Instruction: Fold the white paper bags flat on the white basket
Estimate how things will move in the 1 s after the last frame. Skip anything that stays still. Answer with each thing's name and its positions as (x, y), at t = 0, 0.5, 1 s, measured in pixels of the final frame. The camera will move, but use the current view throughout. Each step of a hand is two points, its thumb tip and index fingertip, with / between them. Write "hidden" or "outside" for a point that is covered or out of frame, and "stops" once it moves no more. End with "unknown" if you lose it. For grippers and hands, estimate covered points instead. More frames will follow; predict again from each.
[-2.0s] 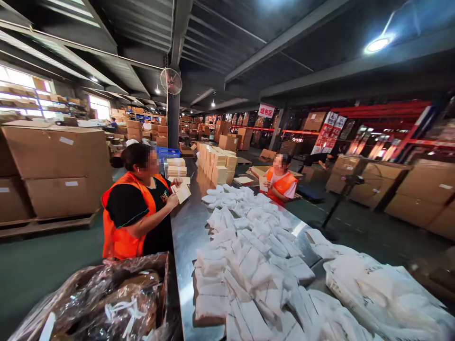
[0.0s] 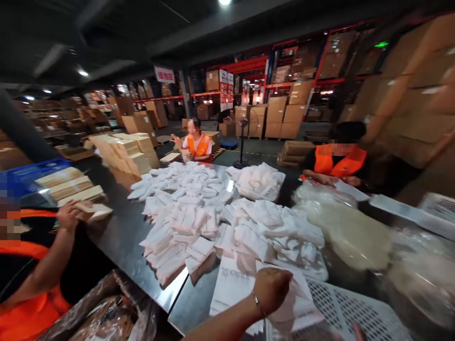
white paper bag: (293, 298) (332, 338) (330, 322)
left hand: (283, 279)/(290, 275) outside outside

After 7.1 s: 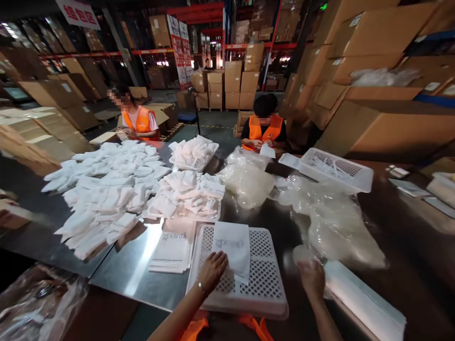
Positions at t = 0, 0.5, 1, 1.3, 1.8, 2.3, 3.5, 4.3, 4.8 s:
white paper bag: (232, 249) (233, 250) (235, 251) (233, 250) (237, 253) (234, 253) (218, 259) (221, 247) (231, 242)
translucent round pad: hidden (269, 263) (238, 287) (234, 278) hidden hidden hidden hidden hidden
left hand: (220, 267)/(229, 261) (225, 266)/(225, 265) (227, 264)/(231, 261) (224, 268)/(235, 259) (217, 271)/(222, 262) (220, 268)/(210, 271) (188, 245)/(199, 259) (211, 244)/(211, 245) (215, 232)/(209, 242)

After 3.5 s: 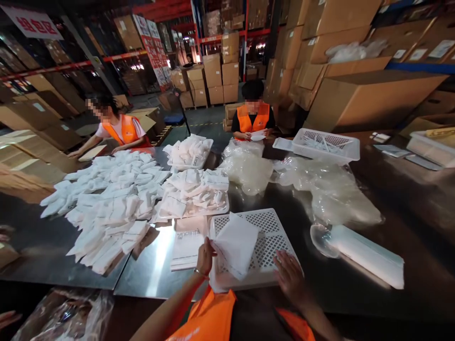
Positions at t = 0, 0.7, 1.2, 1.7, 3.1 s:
white paper bag: (236, 244) (237, 233) (246, 225) (244, 219) (247, 231)
left hand: (206, 237)/(218, 249) (227, 232)/(227, 233) (231, 218)/(227, 229) (226, 214)/(224, 222) (231, 235)/(233, 244)
right hand: (280, 271)/(276, 260) (257, 248)/(247, 239) (255, 233)/(256, 234) (257, 213)/(255, 220) unknown

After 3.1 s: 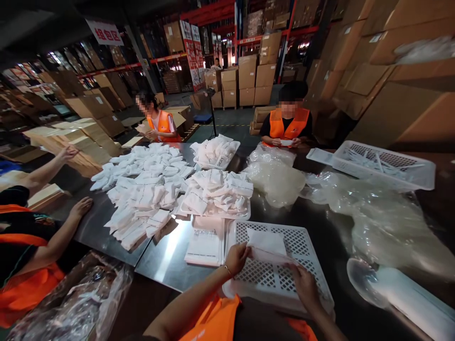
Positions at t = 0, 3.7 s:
white paper bag: (205, 242) (262, 251)
left hand: (250, 247)/(250, 257) (251, 260)/(260, 258)

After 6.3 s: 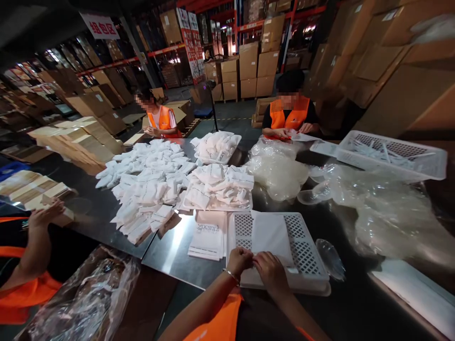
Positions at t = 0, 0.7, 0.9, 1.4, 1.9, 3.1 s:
white paper bag: (271, 240) (271, 249) (270, 247) (270, 246) (270, 247) (271, 237)
left hand: (256, 252)/(249, 256) (257, 268)/(250, 271) (248, 265)/(247, 274) (252, 252)/(273, 243) (262, 258)/(271, 255) (251, 231)/(254, 244)

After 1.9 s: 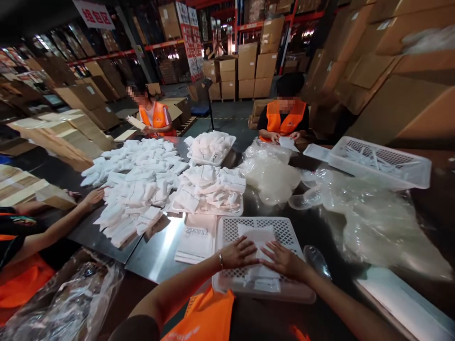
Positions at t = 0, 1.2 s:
white paper bag: (259, 253) (259, 243)
left hand: (249, 264)/(259, 261) (239, 236)/(242, 250)
right hand: (271, 262)/(259, 261) (279, 245)/(276, 254)

